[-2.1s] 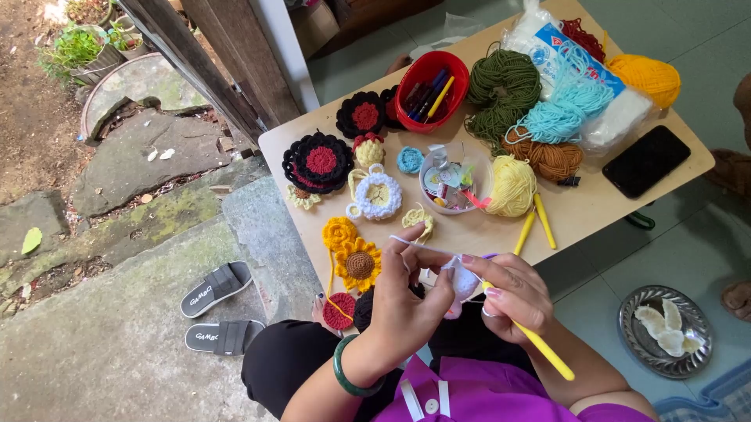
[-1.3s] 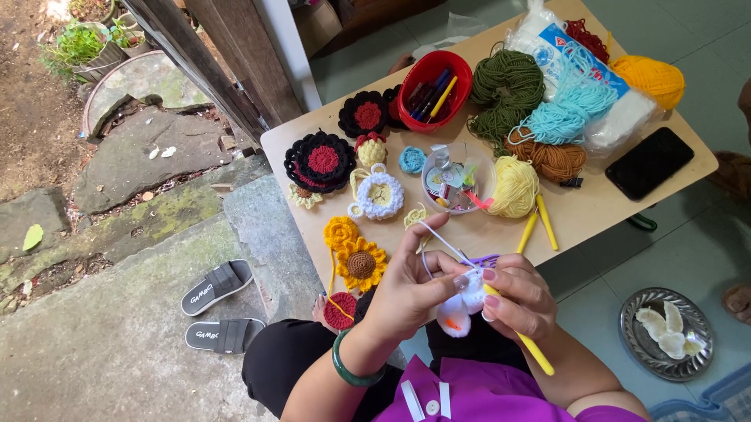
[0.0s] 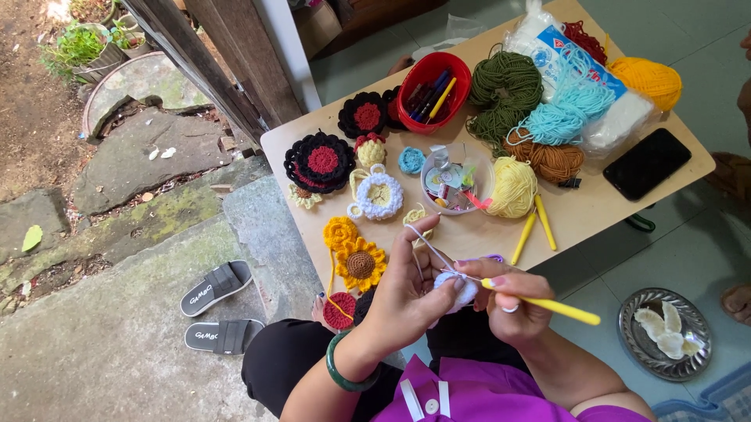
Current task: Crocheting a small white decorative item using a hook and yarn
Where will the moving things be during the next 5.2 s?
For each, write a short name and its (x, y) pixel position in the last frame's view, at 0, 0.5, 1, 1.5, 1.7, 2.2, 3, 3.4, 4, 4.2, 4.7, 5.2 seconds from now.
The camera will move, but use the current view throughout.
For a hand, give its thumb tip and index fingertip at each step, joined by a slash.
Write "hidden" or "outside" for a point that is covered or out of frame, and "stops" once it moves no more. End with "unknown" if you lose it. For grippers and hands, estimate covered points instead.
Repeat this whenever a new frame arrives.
yellow-handled crochet hook: (530, 299) (526, 318) (548, 292) (531, 246) (531, 270) (533, 254) (527, 243) (531, 246) (544, 293) (535, 320) (522, 331) (528, 331)
white crocheted piece: (455, 291) (460, 311) (441, 297) (446, 297) (458, 289) (461, 290) (450, 294) (452, 293) (453, 296) (455, 294) (456, 290) (462, 288)
left hand: (459, 282)/(438, 219) (465, 291)/(460, 228) (455, 288)/(441, 215) (460, 294)/(457, 226) (467, 285)/(451, 223) (457, 276)/(438, 215) (447, 284)/(435, 214) (446, 280)/(433, 219) (444, 282)/(434, 223) (444, 280)/(431, 223) (447, 273)/(430, 230) (449, 277)/(431, 234)
right hand: (507, 301)/(502, 286) (498, 315)/(500, 311) (527, 301)/(512, 289) (531, 255)/(510, 253) (517, 281)/(498, 271) (526, 259)/(510, 255) (524, 251)/(509, 246) (525, 252)/(512, 247) (514, 296)/(505, 284) (498, 316)/(495, 298) (489, 309)/(495, 307) (492, 317)/(500, 306)

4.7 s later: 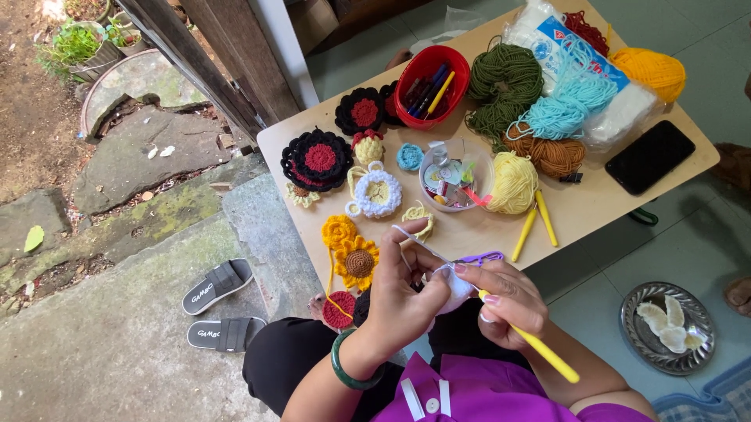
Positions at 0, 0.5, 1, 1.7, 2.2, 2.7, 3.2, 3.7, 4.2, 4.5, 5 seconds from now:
yellow-handled crochet hook: (521, 329) (527, 330) (519, 324) (526, 322) (506, 318) (539, 314) (533, 317) (546, 292) (514, 319) (514, 329) (517, 321)
white crocheted piece: (454, 288) (459, 287) (454, 284) (456, 284) (462, 280) (456, 287) (452, 277) (457, 277) (459, 298) (453, 318) (447, 320)
left hand: (445, 271)/(427, 228) (447, 275)/(428, 231) (444, 268)/(422, 227) (443, 271)/(425, 233) (456, 270)/(420, 215) (450, 276)/(428, 211) (441, 269)/(413, 208) (449, 267)/(429, 219) (464, 279)/(434, 215) (465, 294)/(450, 217) (459, 289)/(450, 219)
right hand: (488, 308)/(493, 306) (491, 316)/(498, 304) (483, 309)/(492, 302) (491, 308)/(501, 298) (478, 294)/(487, 289) (513, 319)/(491, 298) (498, 317)/(494, 298) (521, 291)/(518, 281) (482, 306)/(483, 297) (484, 325)/(486, 314) (490, 319)/(482, 315)

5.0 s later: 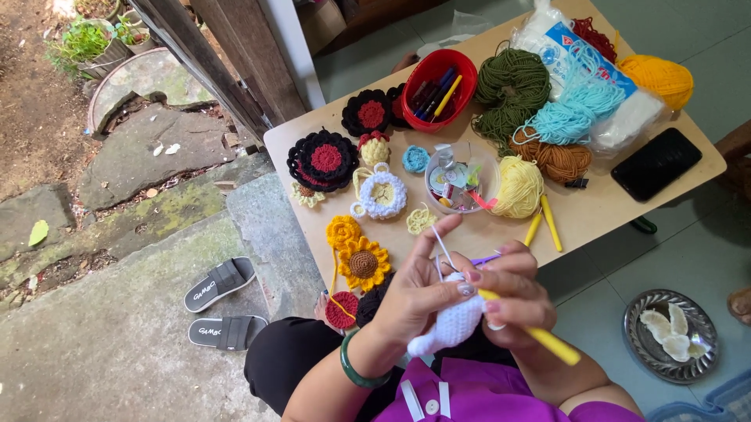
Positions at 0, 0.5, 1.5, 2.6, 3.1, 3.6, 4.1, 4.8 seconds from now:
yellow-handled crochet hook: (523, 324) (551, 286) (541, 272) (552, 290) (536, 322) (544, 308) (525, 240) (550, 323)
white crocheted piece: (453, 321) (442, 312) (462, 298) (457, 295) (459, 289) (462, 285) (464, 290) (465, 296)
left hand: (465, 290)/(457, 220) (464, 288)/(449, 215) (472, 292)/(461, 221) (448, 280)/(435, 215) (448, 272)/(433, 216) (454, 270)/(437, 218) (456, 278)/(435, 214) (457, 279)/(436, 224)
right hand: (496, 321)/(489, 316) (534, 300)/(516, 287) (525, 281)/(503, 275) (520, 296)/(509, 282) (494, 316)/(497, 297) (513, 308)/(502, 285) (524, 243)/(511, 242) (508, 310)/(514, 307)

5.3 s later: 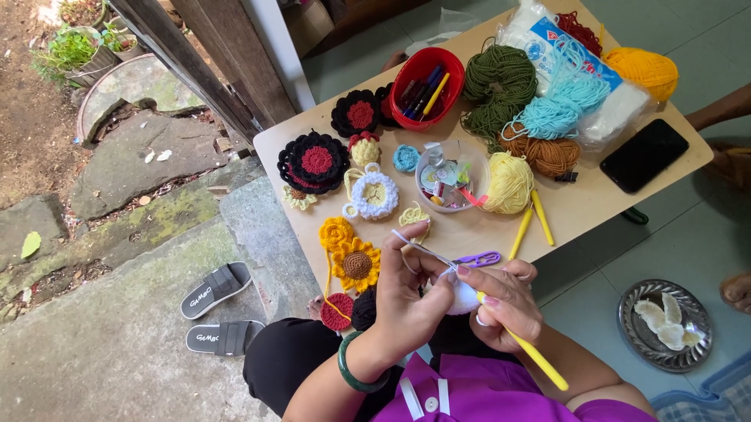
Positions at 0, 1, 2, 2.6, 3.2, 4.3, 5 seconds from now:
yellow-handled crochet hook: (515, 334) (537, 316) (504, 323) (541, 307) (549, 265) (514, 237) (522, 205)
white crocheted piece: (460, 295) (450, 291) (452, 315) (434, 311) (424, 309) (453, 257) (456, 257)
left hand: (452, 274)/(426, 230) (449, 275)/(415, 202) (467, 294)/(442, 223) (459, 293)/(446, 216) (448, 294)/(451, 222) (447, 247)/(427, 203) (443, 265)/(459, 235)
right hand: (486, 307)/(490, 307) (506, 326)/(481, 295) (471, 308)/(483, 307) (519, 321)/(506, 308) (536, 278)/(519, 271) (509, 245)/(493, 244) (516, 209)/(499, 205)

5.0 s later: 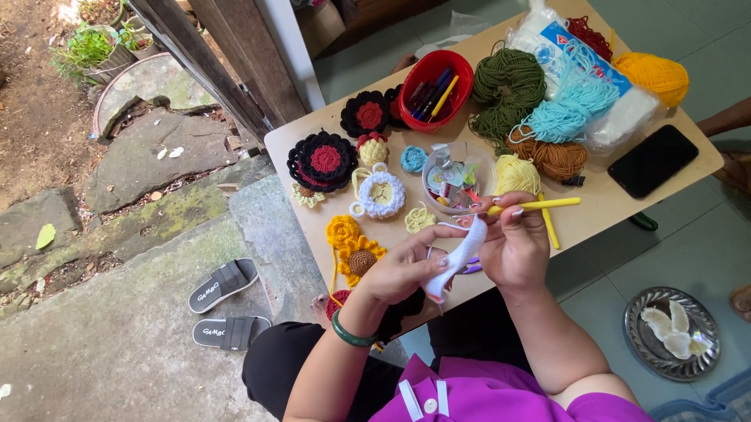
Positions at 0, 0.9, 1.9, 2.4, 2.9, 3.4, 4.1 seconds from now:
yellow-handled crochet hook: (526, 206) (527, 178) (509, 186) (523, 169) (527, 157) (499, 177) (491, 224)
white crocheted piece: (459, 257) (451, 214) (417, 240) (437, 241) (434, 230) (419, 228) (406, 247)
left hand: (446, 264)/(463, 235) (398, 242)/(407, 223) (383, 243)/(377, 233) (401, 266)/(390, 260) (401, 254)/(387, 255) (381, 242)/(372, 238) (379, 237)/(371, 222)
right hand: (519, 210)/(503, 206) (528, 172)/(514, 168) (514, 190)/(485, 182) (533, 169)/(509, 177) (530, 158)/(505, 164) (511, 165)/(467, 164) (456, 244)/(447, 243)

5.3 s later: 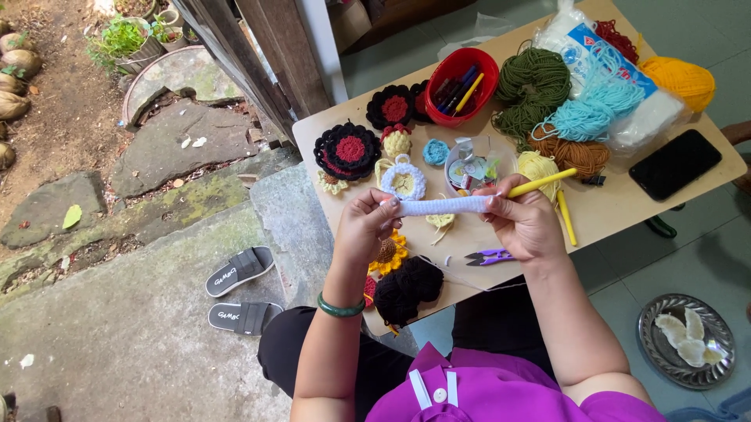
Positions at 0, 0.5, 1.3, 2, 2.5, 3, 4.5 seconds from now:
yellow-handled crochet hook: (532, 185) (550, 187) (553, 202) (551, 239) (545, 229) (538, 224) (522, 243)
white crocheted piece: (439, 205) (452, 199) (452, 221) (458, 236) (464, 233) (457, 224) (451, 258)
left hand: (398, 200)/(394, 202) (408, 190)/(405, 190) (403, 212)/(412, 205) (414, 249)/(416, 248) (431, 259)/(434, 263) (427, 253)/(440, 244) (450, 247)/(460, 194)
right hand: (488, 200)/(502, 196) (501, 194)/(514, 193) (526, 200)/(507, 211) (522, 227)/(493, 210) (519, 216)/(500, 191) (495, 211)/(506, 208) (473, 234)/(475, 225)

